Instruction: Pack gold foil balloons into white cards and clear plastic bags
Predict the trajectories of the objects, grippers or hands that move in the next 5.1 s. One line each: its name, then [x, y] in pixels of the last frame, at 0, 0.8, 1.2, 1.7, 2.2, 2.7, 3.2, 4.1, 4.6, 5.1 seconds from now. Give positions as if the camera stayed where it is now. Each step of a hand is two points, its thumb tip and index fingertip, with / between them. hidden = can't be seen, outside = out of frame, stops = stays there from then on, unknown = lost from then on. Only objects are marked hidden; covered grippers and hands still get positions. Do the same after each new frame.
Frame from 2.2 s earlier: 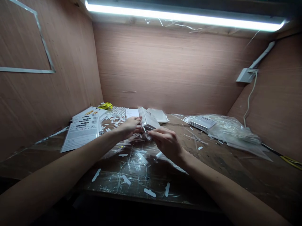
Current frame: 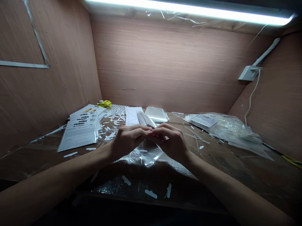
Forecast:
bundle of white cards in a clear plastic bag: [146, 121] [146, 122] [146, 121] [146, 121] [146, 121] [146, 121] [147, 122] [154, 126] [155, 127] [158, 128]
left hand: [149, 138]/[150, 136] [150, 137]/[151, 137] [150, 138]/[150, 136] [151, 138]/[149, 137] [152, 138]/[149, 137] [154, 139]/[149, 137] [154, 140]/[149, 139] [151, 131]/[145, 132] [146, 122]/[143, 124] [152, 142]/[149, 130]
right hand: [150, 137]/[150, 135] [154, 138]/[152, 140] [153, 136]/[151, 136] [154, 137]/[151, 138] [153, 135]/[150, 136] [153, 137]/[151, 138] [154, 137]/[152, 140] [190, 119]/[191, 114] [166, 140]/[159, 117] [164, 134]/[162, 122]

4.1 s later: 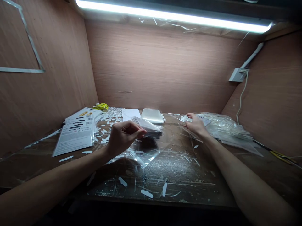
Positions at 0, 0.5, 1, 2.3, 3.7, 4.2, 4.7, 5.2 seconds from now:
bundle of white cards in a clear plastic bag: [149, 127] [150, 128] [153, 129] [152, 127] [153, 139] [153, 140] [157, 127] [190, 96]
left hand: [146, 132]/[140, 134] [142, 124]/[139, 126] [147, 143]/[144, 132] [143, 126]/[145, 126] [142, 140]/[141, 146] [143, 145]/[135, 141] [146, 140]/[135, 132] [136, 127]/[129, 125]
right hand: [185, 120]/[186, 115] [162, 141]/[154, 118] [159, 135]/[158, 124] [162, 123]/[159, 124] [163, 137]/[164, 134] [162, 139]/[166, 141] [159, 121]/[161, 131] [200, 97]/[193, 100]

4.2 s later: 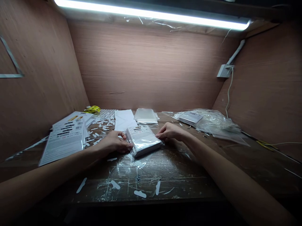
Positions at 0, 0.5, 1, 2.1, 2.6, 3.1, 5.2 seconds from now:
bundle of white cards in a clear plastic bag: [144, 140] [147, 128] [180, 94] [188, 112] stops
stack of sleeved white gold-balloon cards: [65, 140] [65, 140] [65, 140] hidden hidden [76, 130] hidden
left hand: [135, 146]/[127, 143] [137, 141]/[126, 134] [126, 128]/[119, 127] unknown
right hand: [155, 138]/[159, 140] [150, 121]/[152, 131] [189, 95]/[184, 98] [151, 139]/[150, 137] [151, 140]/[149, 140] [123, 145]/[122, 146] unknown

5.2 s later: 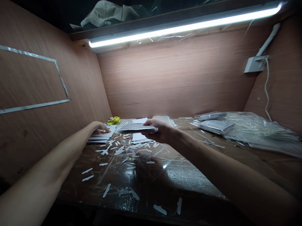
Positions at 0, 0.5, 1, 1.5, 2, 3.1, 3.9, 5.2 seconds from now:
stack of sleeved white gold-balloon cards: hidden [138, 127] [139, 121] [156, 128] [149, 125] [153, 132] [158, 139] [157, 137]

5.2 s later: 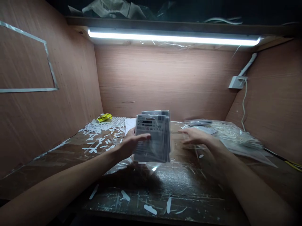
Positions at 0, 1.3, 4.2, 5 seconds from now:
stack of sleeved white gold-balloon cards: [152, 137] [165, 121] [158, 134] [159, 134]
left hand: [151, 135]/[151, 130] [142, 122]/[144, 140] [136, 126]/[139, 128] [139, 131]/[142, 134]
right hand: [179, 135]/[179, 130] [162, 131]/[163, 125] [159, 140]/[163, 132] [159, 139]/[163, 132]

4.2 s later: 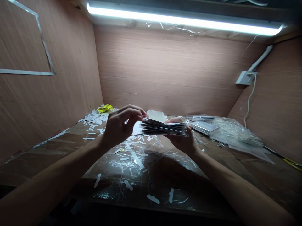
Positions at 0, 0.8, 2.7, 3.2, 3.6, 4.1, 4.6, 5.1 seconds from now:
stack of sleeved white gold-balloon cards: [164, 127] [163, 127] [162, 135] [162, 137] [162, 138] [156, 133] [151, 137] [155, 136]
left hand: [141, 117]/[144, 120] [144, 123]/[147, 126] [155, 150]/[154, 126] [153, 146]/[152, 130] [154, 147]/[153, 131] [158, 142]/[151, 126] [157, 142]/[150, 129] [158, 143]/[153, 129]

